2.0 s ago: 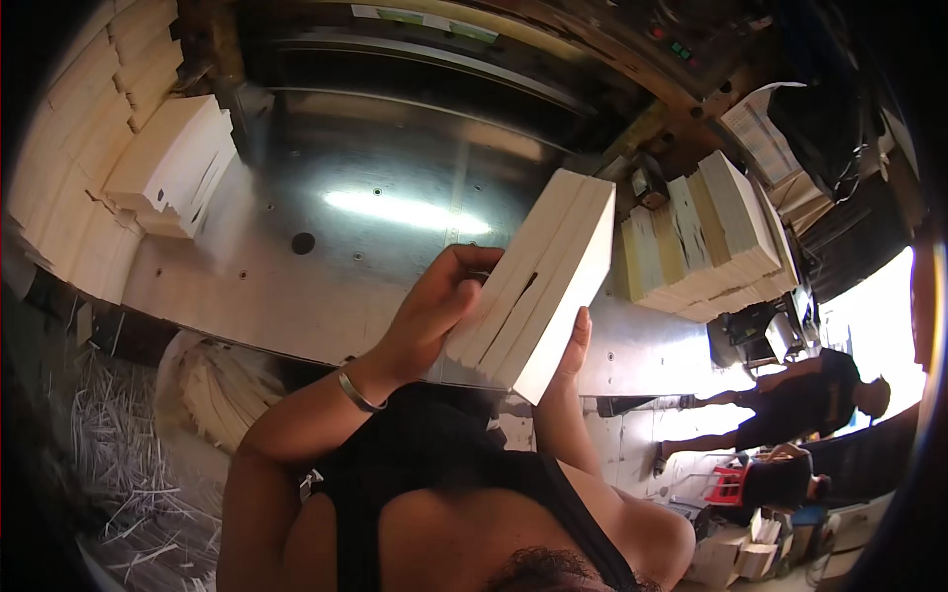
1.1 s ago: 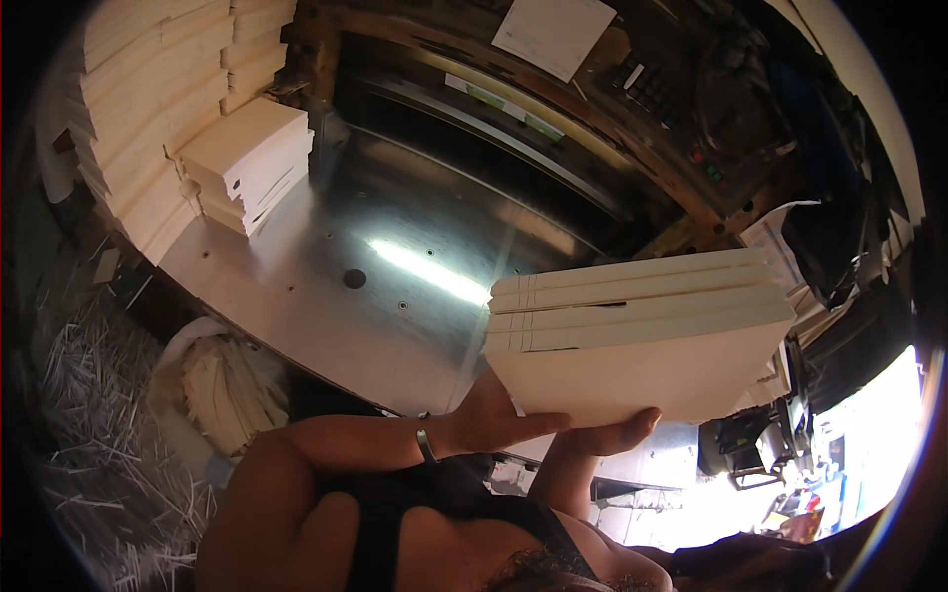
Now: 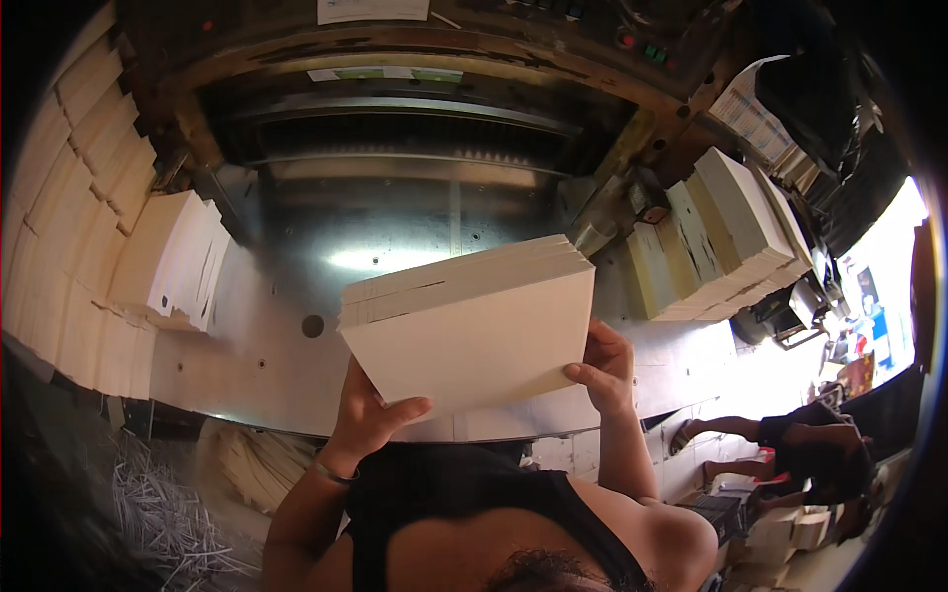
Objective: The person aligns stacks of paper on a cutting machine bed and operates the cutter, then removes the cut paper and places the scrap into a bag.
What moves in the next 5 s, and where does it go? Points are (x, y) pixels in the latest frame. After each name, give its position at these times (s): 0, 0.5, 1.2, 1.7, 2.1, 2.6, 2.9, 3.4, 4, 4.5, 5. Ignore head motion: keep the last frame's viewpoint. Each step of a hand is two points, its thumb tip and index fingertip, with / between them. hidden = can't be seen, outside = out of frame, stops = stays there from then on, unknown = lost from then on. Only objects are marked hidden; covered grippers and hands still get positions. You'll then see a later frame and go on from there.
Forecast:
stack of cream paper booklets: (471, 323) (461, 270) (378, 171) (309, 138) (303, 136) (303, 134) (304, 134) (303, 133) (304, 134) (304, 134) (322, 131)
left hand: (428, 405)/(400, 338) (418, 302)/(368, 258) (354, 170)/(298, 185) (321, 133)/(296, 153) (312, 128)/(297, 141) (315, 126)/(298, 141) (318, 127)/(300, 143) stops
right hand: (569, 370)/(567, 317) (533, 307)/(530, 293) (439, 177)/(442, 185) (366, 131)/(369, 137) (364, 120)/(364, 126) (361, 120)/(363, 125) (360, 121)/(364, 124) (363, 119)/(364, 125) (361, 119)/(362, 125) stops

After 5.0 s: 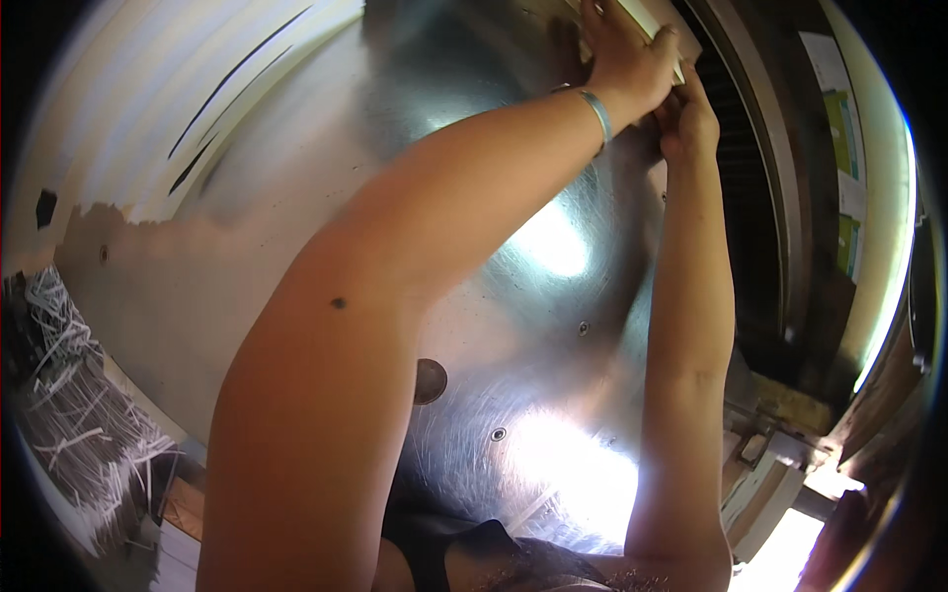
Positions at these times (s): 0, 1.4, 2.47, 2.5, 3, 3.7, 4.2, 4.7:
stack of cream paper booklets: (637, 18) (652, 25) (639, 15) (639, 15) (616, 1) (595, 9) stops
left hand: (669, 27)/outside (660, 23)/outside (665, 28)/outside (664, 29)/outside (664, 37)/outside (657, 33)/outside (654, 30)/outside (647, 26)/outside
right hand: (683, 63)/(670, 62) (642, 70)/(657, 66) (642, 73)/(661, 68) (641, 73)/(660, 68) (633, 72)/(660, 72) (625, 75)/(661, 83) (615, 81)/(640, 95) (604, 79)/(637, 92)

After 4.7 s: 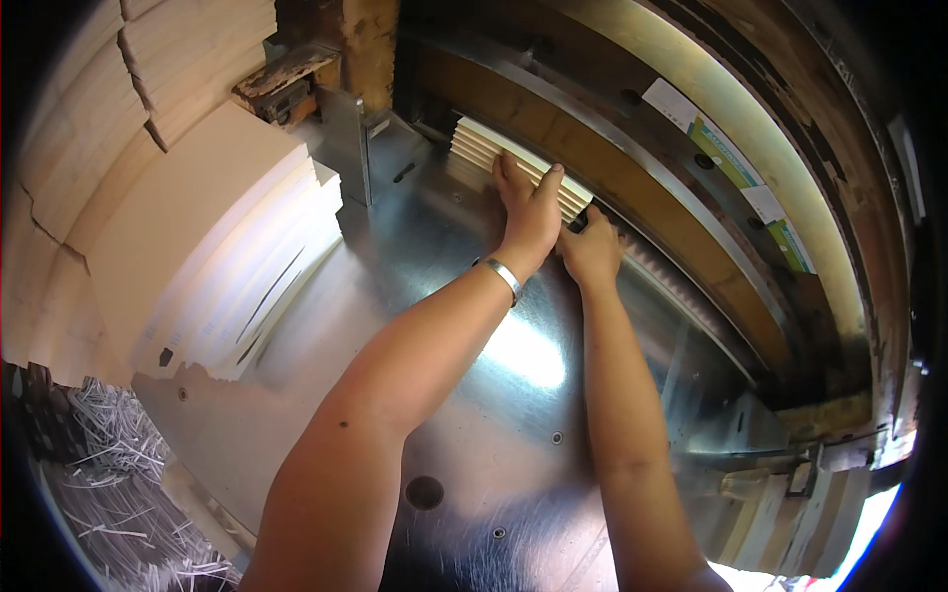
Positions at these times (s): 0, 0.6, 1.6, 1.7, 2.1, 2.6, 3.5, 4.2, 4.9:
stack of cream paper booklets: (520, 169) (525, 174) (565, 192) stops
stack of cream paper booklets: (841, 521) (841, 521) (841, 521) (841, 521) (841, 521) (841, 521) (836, 529) outside (508, 546)
left hand: (555, 165)/(504, 154) (549, 171)/(503, 153) (425, 483)/(418, 425) (438, 503)/(422, 442) (416, 470)/(412, 414) (415, 472)/(414, 419) (409, 463)/(411, 415) outside/(574, 544) (427, 533)/(462, 522)
right hand: (548, 221)/(584, 217) (500, 391)/(554, 318) (473, 362)/(521, 298) (492, 359)/(539, 299) (492, 507)/(521, 444) unknown

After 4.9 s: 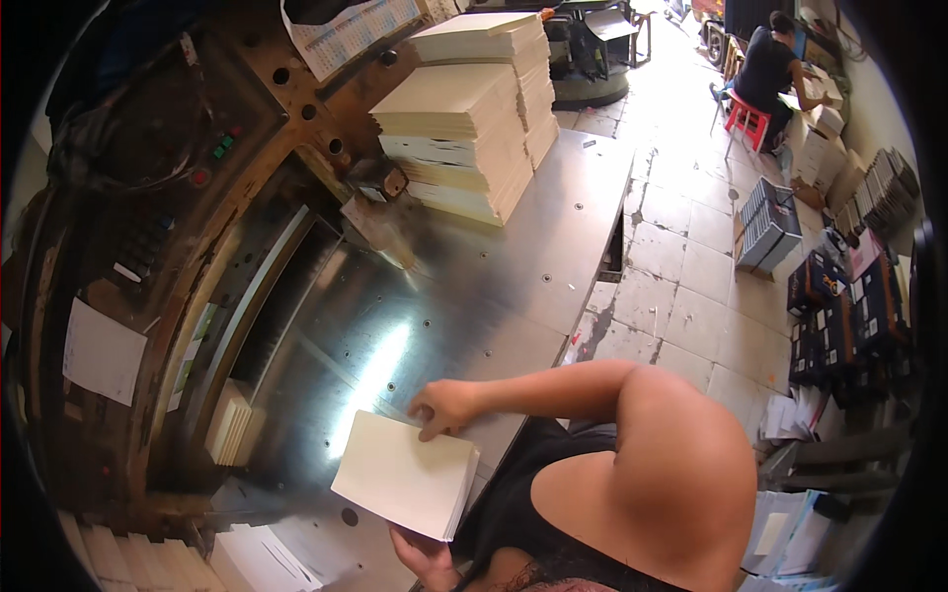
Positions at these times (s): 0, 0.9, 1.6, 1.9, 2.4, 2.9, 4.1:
stack of cream paper booklets: (406, 474) (400, 461) (404, 453) (391, 447) (385, 469) (383, 437) (404, 454)
left hand: (386, 522)/(395, 497) (356, 574)/(338, 561) (365, 516)/(337, 509) (359, 546)/(328, 544) (413, 493)/(349, 483) (399, 482)/(363, 474) (432, 490)/(410, 483)
right hand: (423, 436)/(415, 413) (434, 422)/(423, 415) (425, 426)/(407, 411) (408, 421)/(382, 407) (429, 422)/(344, 422) (438, 411)/(414, 380) (462, 430)/(433, 397)

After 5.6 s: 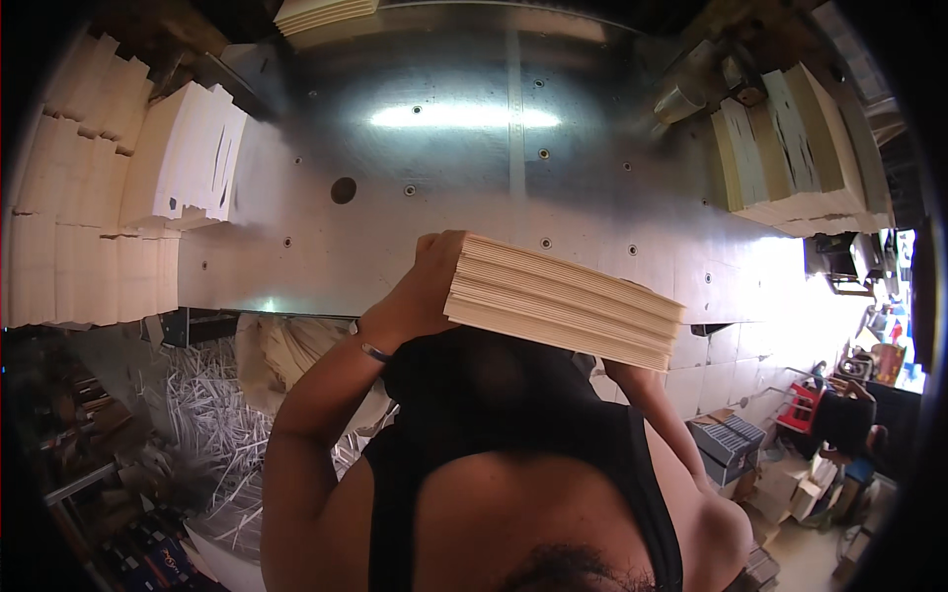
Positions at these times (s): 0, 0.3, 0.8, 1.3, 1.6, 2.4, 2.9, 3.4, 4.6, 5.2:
stack of cream paper booklets: (563, 300) (574, 308) (569, 319) (548, 297) (544, 290) (547, 251) (547, 269) (550, 267) (587, 278) (591, 275)
left hand: (488, 300)/(490, 254) (507, 301)/(510, 256) (508, 298)/(522, 249) (510, 280)/(519, 243) (508, 276)/(516, 244) (508, 286)/(523, 244) (517, 271)/(520, 236) (513, 275)/(524, 249) (527, 293)/(540, 237) (534, 289)/(544, 236)
right hand: (587, 323)/(611, 302) (595, 326)/(614, 303) (603, 324)/(619, 308) (601, 326)/(618, 302) (595, 322)/(617, 297) (570, 298)/(586, 232) (569, 305)/(583, 253) (578, 305)/(592, 240) (605, 317)/(624, 260) (613, 312)/(629, 258)

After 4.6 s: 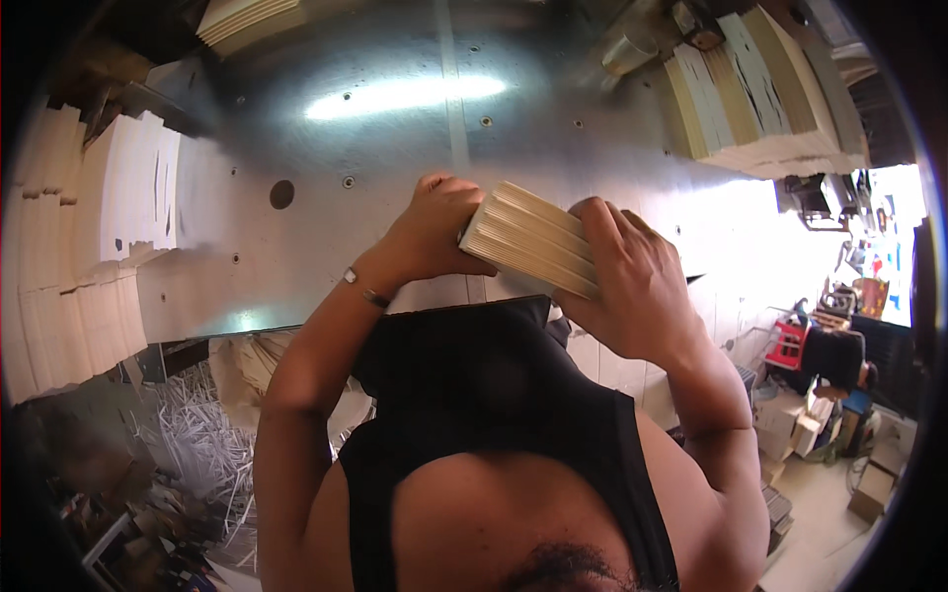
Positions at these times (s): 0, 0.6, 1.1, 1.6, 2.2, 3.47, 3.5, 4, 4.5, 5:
stack of cream paper booklets: (548, 244) (552, 241) (599, 173) (713, 94) (734, 86) (451, 127) (434, 127) (454, 77) (425, 3) outside
left hand: (487, 268)/(493, 207) (495, 262)/(496, 206) (550, 144)/(528, 69) (564, 367)/(555, 155) (633, 268)/(594, 133) (391, 165)/(348, 127) (373, 165)/(322, 127) (378, 95)/(326, 51) (383, 31)/(323, 52) outside
right hand: (572, 285)/(584, 222) (580, 278)/(589, 219) (682, 191)/(639, 145) (738, 167)/(692, 87) (768, 235)/(770, 172) (539, 166)/(537, 163) (519, 161)/(520, 163) (510, 111)/(520, 113) (484, 20)/(493, 31) outside

